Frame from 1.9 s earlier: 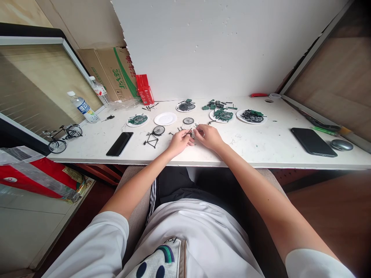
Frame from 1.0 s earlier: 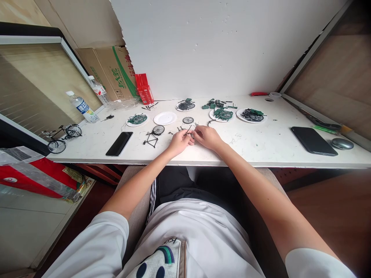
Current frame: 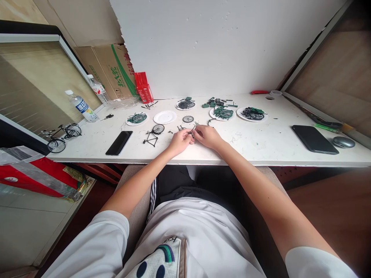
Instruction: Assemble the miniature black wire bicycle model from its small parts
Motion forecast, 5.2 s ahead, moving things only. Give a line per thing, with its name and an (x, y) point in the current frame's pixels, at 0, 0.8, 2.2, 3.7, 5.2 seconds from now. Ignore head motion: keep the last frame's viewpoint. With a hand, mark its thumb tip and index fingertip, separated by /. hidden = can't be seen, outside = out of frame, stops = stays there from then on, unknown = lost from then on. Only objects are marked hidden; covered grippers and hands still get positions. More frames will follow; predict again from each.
tiny silver screwdriver: (194, 127) (194, 127) (194, 127) (195, 127) (210, 114)
left hand: (190, 136)/(193, 131) (191, 137)/(194, 132) (191, 137)/(194, 132) (193, 133)/(195, 133) (196, 185)/(198, 182)
right hand: (194, 131)/(197, 137) (194, 132)/(197, 137) (194, 132)/(197, 138) (195, 124)/(198, 128) (208, 113)/(208, 117)

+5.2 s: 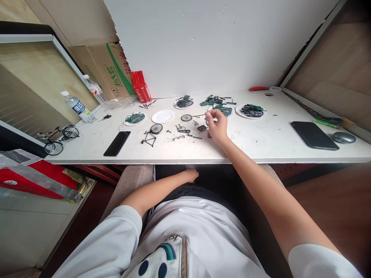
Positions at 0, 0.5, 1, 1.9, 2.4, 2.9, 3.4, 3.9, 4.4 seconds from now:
tiny silver screwdriver: (208, 112) (206, 112) (206, 113) (205, 115) (206, 115) (206, 114) (200, 123) (195, 124) (194, 130)
left hand: (196, 184)/(198, 181) (196, 185)/(199, 181) (200, 185)/(199, 179) (196, 178)/(198, 175) (220, 194)/(216, 187) (182, 131)/(179, 131) (178, 127)/(179, 126) (186, 130)/(184, 130) (183, 127)/(181, 128)
right hand: (206, 111)/(206, 116) (205, 112)/(205, 116) (204, 113)/(204, 118) (201, 114)/(202, 120) (202, 113)/(203, 120) (202, 114)/(202, 120) (193, 121)/(193, 125) (190, 122)/(189, 126) (186, 131)/(188, 134)

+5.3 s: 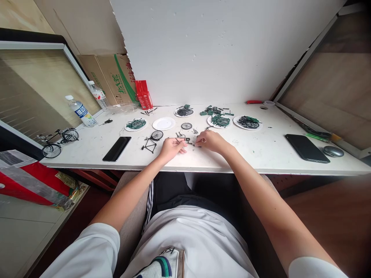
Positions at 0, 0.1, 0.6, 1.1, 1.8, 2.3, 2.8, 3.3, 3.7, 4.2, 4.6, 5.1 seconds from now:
miniature black bicycle frame with one wheel: (152, 141) (152, 141) (152, 141) (152, 141) (152, 141) (152, 141) (152, 141) (152, 141) (152, 141) (152, 141) (153, 141) (159, 135)
tiny silver screwdriver: (198, 138) (198, 138) (198, 134) (194, 135) (193, 135) (193, 136) (191, 137) (191, 137) (197, 128) (195, 127) (204, 125) (200, 127)
small dark bicycle part: (182, 141) (182, 141) (180, 140) (181, 140) (181, 140) (181, 141) (185, 140) (185, 140) (184, 137) (184, 135) (190, 131) (190, 134)
left hand: (189, 141)/(186, 141) (188, 141)/(186, 141) (185, 139)/(183, 140) (182, 141)/(182, 139) (183, 141)/(183, 139) (183, 142)/(184, 139) (187, 141)/(186, 143) (188, 142)/(187, 142) (184, 136)/(184, 138) (182, 132)/(183, 135) (153, 144)/(144, 142) (156, 137)/(152, 140)
right hand: (197, 144)/(196, 146) (198, 145)/(196, 147) (196, 136)/(196, 139) (192, 134)/(189, 135) (191, 136)/(189, 135) (190, 136)/(189, 139) (189, 137)/(191, 140) (189, 136)/(192, 141) (190, 132)/(194, 137) (183, 137)/(197, 136) (191, 131)/(204, 133) (190, 133)/(202, 136)

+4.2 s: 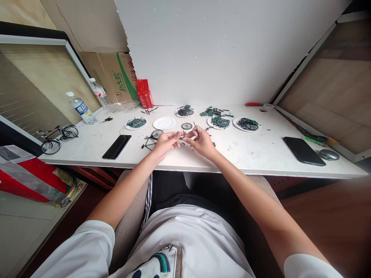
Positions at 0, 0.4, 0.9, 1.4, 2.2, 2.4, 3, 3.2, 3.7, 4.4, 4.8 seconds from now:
miniature black bicycle frame with one wheel: (152, 140) (152, 140) (159, 134) (172, 125) (176, 130) (176, 130) (177, 130) (178, 130) (179, 129) (174, 129) (175, 129)
tiny silver screwdriver: (195, 127) (204, 125) (200, 127) (200, 127) (195, 134) (195, 134) (194, 134) (194, 136) (194, 136) (190, 136) (188, 138)
left hand: (182, 131)/(183, 135) (152, 143)/(144, 141) (156, 136)/(152, 139) (177, 138)/(175, 133) (183, 141)/(180, 138) (183, 142)/(179, 138) (183, 143)/(181, 140) (184, 143)/(181, 140) (184, 144)/(181, 141) (179, 142)/(179, 139) (179, 142)/(179, 139)
right hand: (183, 137)/(197, 136) (192, 131)/(204, 134) (190, 134)/(201, 136) (189, 134)/(200, 136) (186, 139)/(195, 139) (187, 139)/(195, 139) (186, 140)/(195, 139) (186, 141)/(194, 141) (185, 138)/(194, 141) (189, 134)/(186, 134) (188, 136)/(184, 136)

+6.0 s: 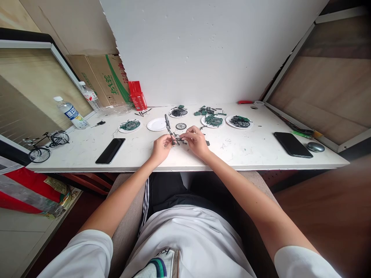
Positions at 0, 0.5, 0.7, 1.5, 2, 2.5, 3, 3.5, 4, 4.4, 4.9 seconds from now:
right hand: (184, 136)/(179, 138) (180, 138)/(181, 142) (180, 138)/(185, 145) (181, 137)/(185, 144) (179, 140)/(183, 142) stops

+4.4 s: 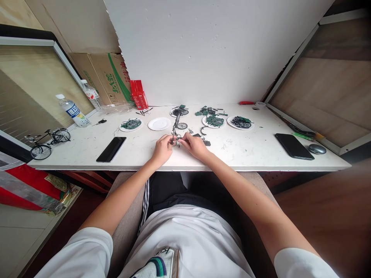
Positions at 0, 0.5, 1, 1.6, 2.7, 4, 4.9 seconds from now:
miniature black bicycle frame with one wheel: (175, 129) (174, 129) (168, 127) (166, 131) (167, 130) (170, 130) (171, 130)
tiny silver screwdriver: (180, 139) (179, 139) (183, 137) (184, 136) stops
left hand: (169, 144)/(177, 139) (171, 143)/(177, 137) (172, 137)/(166, 139) (175, 136)/(171, 134) (178, 138)/(172, 134) (181, 140)/(175, 136) (181, 140)/(175, 136)

